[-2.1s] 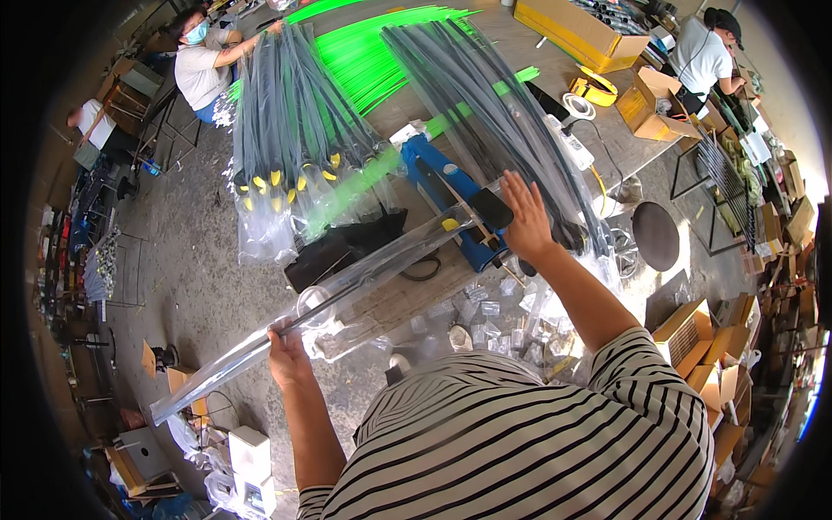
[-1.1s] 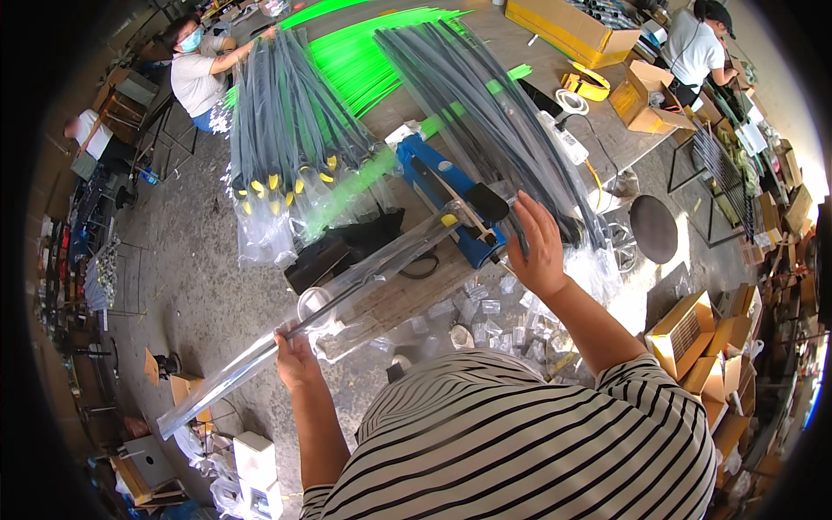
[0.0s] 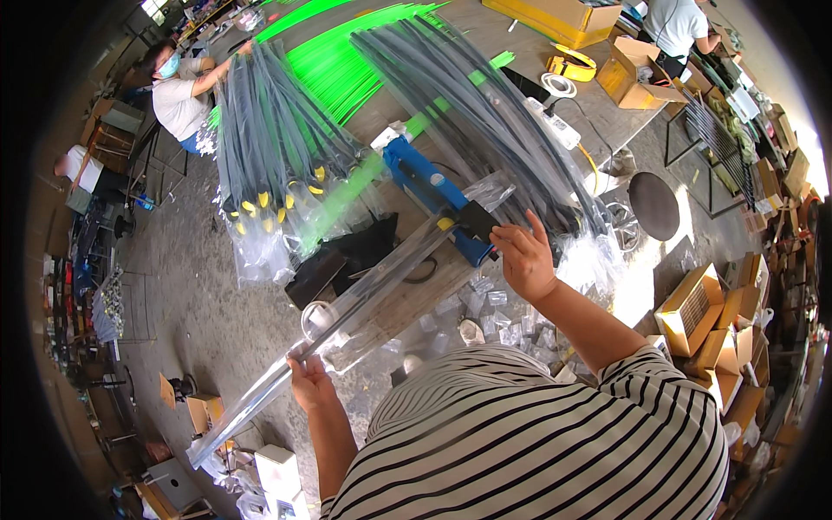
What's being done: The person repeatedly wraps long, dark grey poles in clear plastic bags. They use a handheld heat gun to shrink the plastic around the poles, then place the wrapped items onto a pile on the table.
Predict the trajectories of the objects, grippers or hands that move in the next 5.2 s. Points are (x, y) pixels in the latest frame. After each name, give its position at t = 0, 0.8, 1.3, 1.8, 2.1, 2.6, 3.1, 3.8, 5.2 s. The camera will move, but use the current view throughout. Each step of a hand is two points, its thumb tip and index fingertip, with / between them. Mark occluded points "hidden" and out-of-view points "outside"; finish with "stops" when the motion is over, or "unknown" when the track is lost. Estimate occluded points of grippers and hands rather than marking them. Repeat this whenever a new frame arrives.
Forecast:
dark grey pole in clear plastic sleeve: (351, 309) (347, 310) (324, 323) (482, 97) hidden hidden hidden hidden hidden
dark grey pole in clear plastic sleeve: hidden hidden hidden hidden hidden (303, 100) (297, 94) (230, 254) (285, 296)
left hand: (287, 360)/(294, 352) (278, 358)/(285, 351) (252, 354)/(260, 333) (273, 345)/(281, 337) (278, 350)/(284, 342) (292, 391)/(298, 382) (283, 367)/(290, 358) (188, 255)/(211, 248) (236, 302)/(238, 299)
right hand: (510, 248)/(497, 237) (486, 313)/(466, 297) (455, 335)/(440, 314) (574, 190)/(579, 186) (475, 111)/(484, 103) (361, 152)/(371, 139) (367, 150)/(375, 164) (508, 368)/(504, 351) (497, 279)/(485, 269)

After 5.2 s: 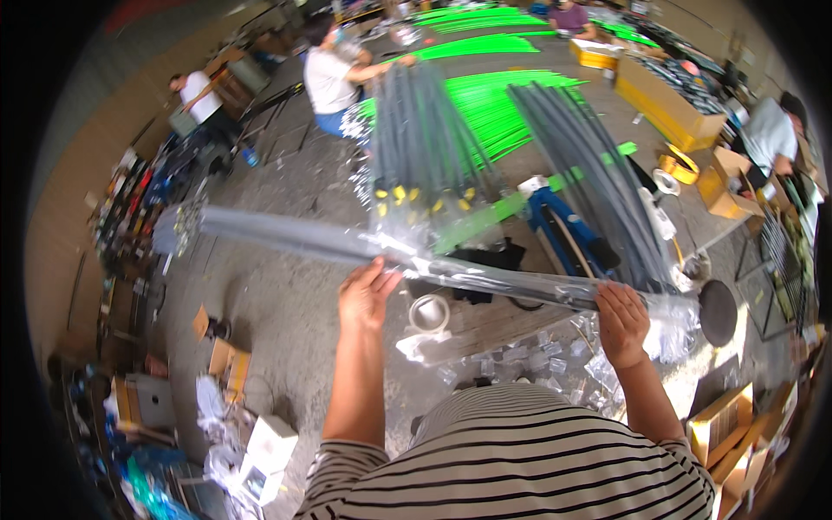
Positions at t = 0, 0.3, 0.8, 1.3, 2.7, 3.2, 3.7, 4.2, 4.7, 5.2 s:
dark grey pole in clear plastic sleeve: (435, 270) (495, 261) (490, 276) (481, 287) (457, 302) (460, 302) (464, 301) (447, 309) (444, 302) (476, 285)
left hand: (376, 261)/(375, 261) (322, 275)/(328, 270) (305, 299)/(312, 291) (304, 311)/(310, 304) (361, 337)/(363, 332) (361, 338)/(363, 334) unknown
right hand: (604, 309)/(600, 298) (610, 308)/(619, 293) (653, 249)/(648, 267) (656, 248)/(646, 251) (604, 236)/(607, 232) (562, 293)/(577, 251) (558, 287)/(574, 250) (624, 287)/(623, 259) (613, 292)/(605, 276) (594, 301)/(591, 285)

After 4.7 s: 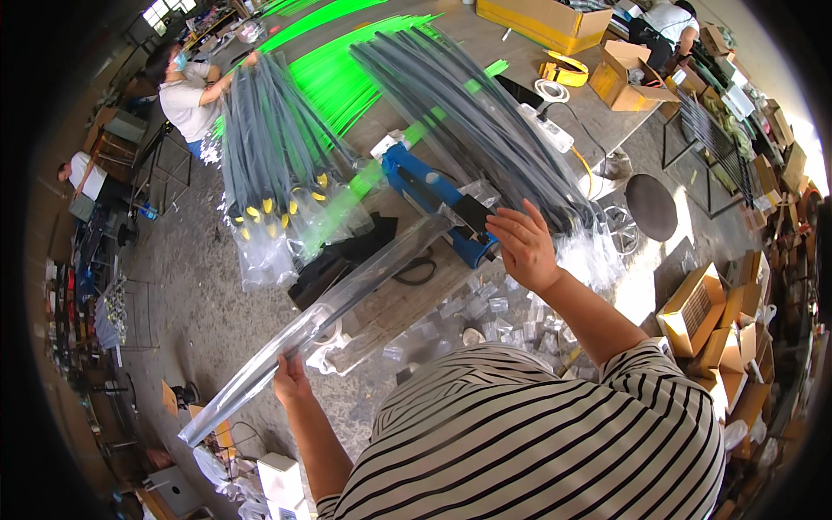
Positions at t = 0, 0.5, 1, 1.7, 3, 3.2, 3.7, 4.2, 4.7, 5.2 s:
dark grey pole in clear plastic sleeve: (345, 296) (358, 274) (359, 263) (366, 302) (375, 292) (350, 270) (357, 279) (472, 78) (480, 96) hidden
left hand: (278, 356)/(279, 350) (299, 358)/(287, 351) (293, 347)/(287, 346) (264, 346)/(271, 356) (253, 322)/(261, 329) (250, 315)/(257, 306) (256, 314)/(261, 305) (297, 314)/(303, 305) (283, 377)/(292, 369) (271, 411)/(278, 405)
right hand: (510, 240)/(493, 227) (492, 254)/(481, 239) (493, 256)/(480, 238) (447, 322)/(434, 307) (501, 366)/(492, 350) (516, 358)/(506, 344) (527, 271)/(513, 244) (573, 199)/(577, 186) (556, 160)/(561, 149) (357, 174)/(369, 165)

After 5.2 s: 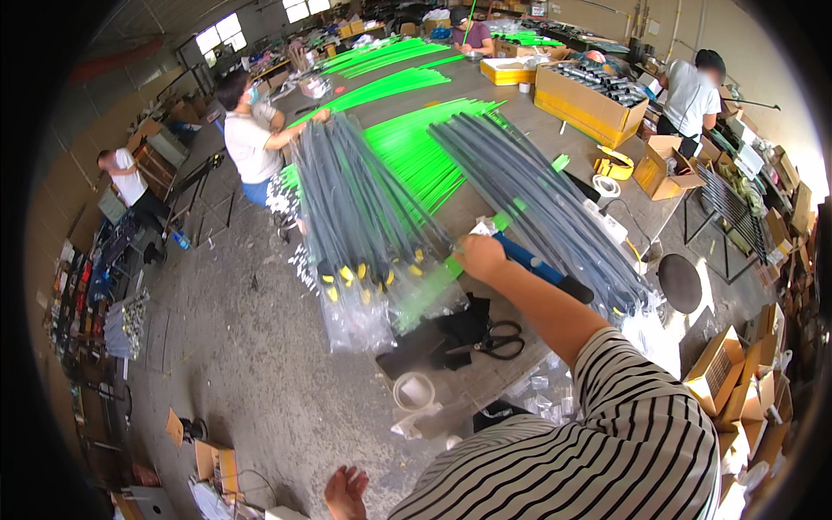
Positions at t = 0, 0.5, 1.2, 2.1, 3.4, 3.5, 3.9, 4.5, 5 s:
dark grey pole in clear plastic sleeve: (406, 198) (400, 184) (388, 272) (362, 363) (448, 386) (451, 391) (458, 386) (456, 389) (459, 398)
left hand: (338, 474)/(344, 468) (330, 477)/(331, 472) (321, 344)/(327, 334) (350, 364)/(362, 354) (325, 380)/(328, 370) (315, 381)/(320, 371) (286, 403)/(293, 393) (287, 404)/(292, 395) (281, 409)/(287, 401)
right hand: (456, 256)/(466, 249) (435, 238)/(438, 236) (528, 402)/(534, 391) (566, 432)/(571, 426) (603, 371)/(600, 354) (609, 356)/(607, 343) (620, 335)/(617, 337) (627, 330)/(624, 338) (647, 323)/(644, 330)

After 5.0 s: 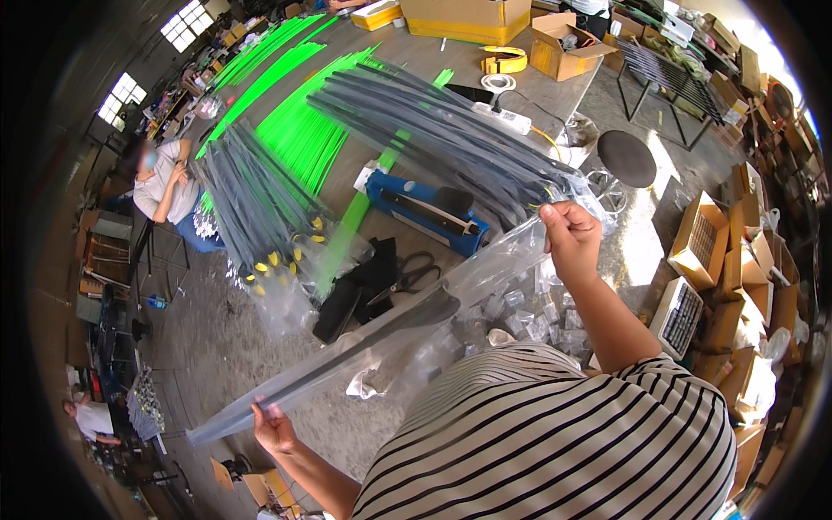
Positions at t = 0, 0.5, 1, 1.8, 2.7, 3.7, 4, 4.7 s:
dark grey pole in clear plastic sleeve: (361, 347) (330, 360) (283, 378) (336, 359) (361, 339) (365, 317) stops
left hand: (252, 407)/(254, 399) (263, 394)/(264, 388) (281, 376)/(280, 370) (294, 366)/(294, 360) (298, 373)/(299, 367) (341, 349)/(344, 344) stops
right hand: (543, 209)/(543, 218) (574, 189)/(575, 197) (476, 340)/(478, 326) (505, 331)/(495, 309) (511, 222)/(513, 231) (455, 170)/(461, 171) (463, 201)/(458, 173) (467, 226)/(464, 186)

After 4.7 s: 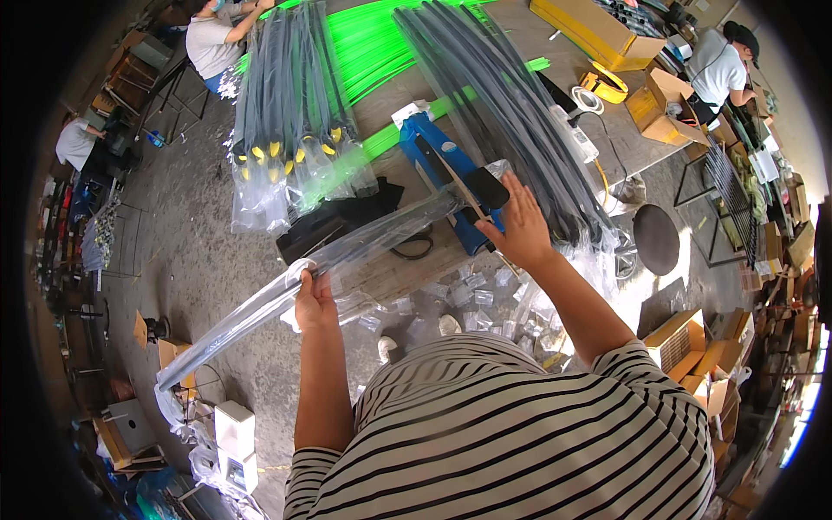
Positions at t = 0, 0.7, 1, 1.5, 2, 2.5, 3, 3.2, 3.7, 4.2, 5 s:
dark grey pole in clear plastic sleeve: (341, 255) (344, 259) (341, 260) (341, 259) (344, 258) (345, 260) (342, 258) (344, 252) (302, 299) (508, 60) hidden
left hand: (302, 273)/(306, 269) (304, 277)/(307, 272) (304, 277)/(309, 272) (310, 275)/(313, 270) (309, 275)/(314, 271) (309, 275)/(313, 272) (311, 274)/(316, 269) (312, 271)/(319, 267) (265, 294)/(274, 289) (297, 280)/(309, 273) (261, 331)/(268, 325)
right hand: (485, 219)/(504, 178) (461, 241)/(478, 194) (457, 232)/(471, 185) (511, 222)/(518, 184) (515, 230)/(504, 209) (513, 233)/(501, 221) (513, 234)/(501, 222) (517, 240)/(507, 220) (397, 319)/(380, 290) (594, 240)/(603, 222) (350, 102)/(365, 103)

